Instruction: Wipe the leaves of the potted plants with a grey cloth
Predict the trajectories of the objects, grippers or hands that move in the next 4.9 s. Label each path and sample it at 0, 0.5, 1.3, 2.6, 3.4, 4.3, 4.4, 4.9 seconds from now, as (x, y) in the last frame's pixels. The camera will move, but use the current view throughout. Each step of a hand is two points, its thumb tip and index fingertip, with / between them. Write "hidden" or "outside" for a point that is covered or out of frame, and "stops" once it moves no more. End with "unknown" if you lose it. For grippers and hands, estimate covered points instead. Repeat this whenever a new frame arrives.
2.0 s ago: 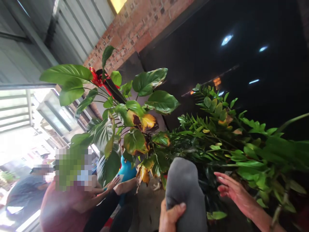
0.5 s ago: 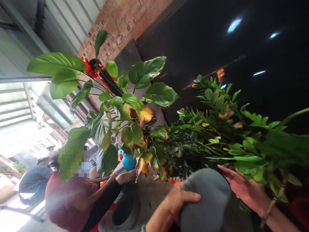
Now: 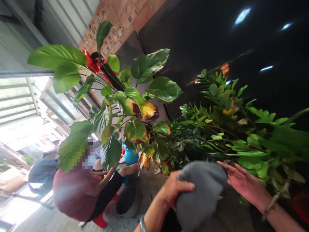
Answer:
grey cloth: (199, 193) (196, 197) (175, 167) (170, 197) (161, 162) (190, 164) (183, 148) (189, 149)
left hand: (194, 185)/(194, 176) (192, 192)/(192, 182) (174, 167)/(173, 164) (168, 189)/(166, 185) (160, 163)/(159, 164) (184, 168)/(184, 160) (183, 154)/(181, 150) (187, 153)/(185, 149)

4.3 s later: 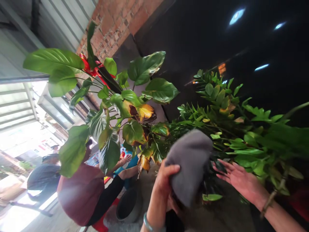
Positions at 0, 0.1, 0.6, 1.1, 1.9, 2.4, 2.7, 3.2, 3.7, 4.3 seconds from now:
grey cloth: (188, 164) (181, 148) (187, 149) (187, 148) (205, 202) (201, 206) (168, 157) (169, 164) (156, 164) (157, 153)
left hand: (182, 168)/(183, 160) (181, 155)/(179, 151) (185, 153)/(183, 149) (186, 151)/(185, 147) (201, 203)/(199, 193) (194, 208)/(193, 196) (168, 170)/(168, 164) (169, 177)/(168, 172) (155, 169)/(153, 165) (156, 159)/(154, 157)

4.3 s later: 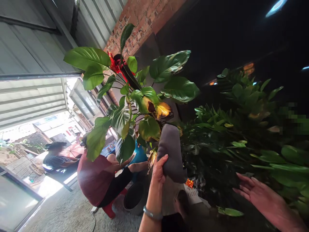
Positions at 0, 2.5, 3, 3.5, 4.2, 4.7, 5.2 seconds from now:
grey cloth: (171, 152) (241, 211) (238, 210) (229, 209) (168, 161) (178, 193) (194, 201)
left hand: (170, 157)/(167, 155) (234, 202)/(229, 194) (233, 207)/(227, 198) (227, 210)/(220, 201) (165, 160)/(162, 157) (175, 189)/(172, 183) (186, 200)/(183, 193)

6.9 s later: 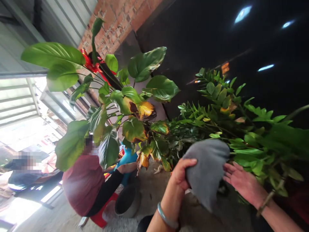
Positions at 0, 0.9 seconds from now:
grey cloth: (206, 169) (220, 186)
left hand: (198, 163)/(196, 159) (213, 174)/(212, 174)
right hand: (231, 163)/(226, 164) (231, 166)/(230, 169)

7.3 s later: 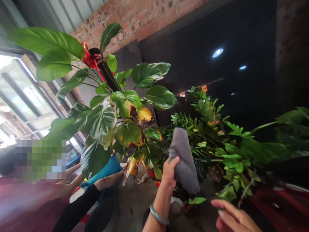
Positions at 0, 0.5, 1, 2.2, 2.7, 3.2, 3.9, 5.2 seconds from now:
grey cloth: (183, 159) (187, 191) (176, 176) (206, 182) (207, 182) (202, 180) (205, 188) (181, 183)
left hand: (181, 158)/(179, 159) (181, 184)/(178, 180) (170, 170)/(163, 168) (203, 180)/(201, 178) (204, 175)/(200, 170) (200, 171)/(196, 169) (199, 185)/(197, 178) (171, 185)/(168, 177)

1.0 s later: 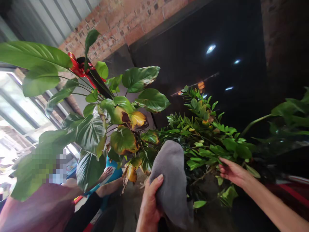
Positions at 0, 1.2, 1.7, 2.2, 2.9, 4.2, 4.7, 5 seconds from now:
grey cloth: (171, 181) (203, 185) (204, 184) (199, 182) (201, 191) (176, 189) (173, 166) (183, 202)
left hand: (164, 176)/(159, 173) (200, 183)/(198, 180) (200, 177)/(197, 172) (195, 173)/(193, 171) (195, 189)/(194, 181) (165, 192)/(164, 183) (170, 168)/(168, 163) (177, 196)/(178, 188)

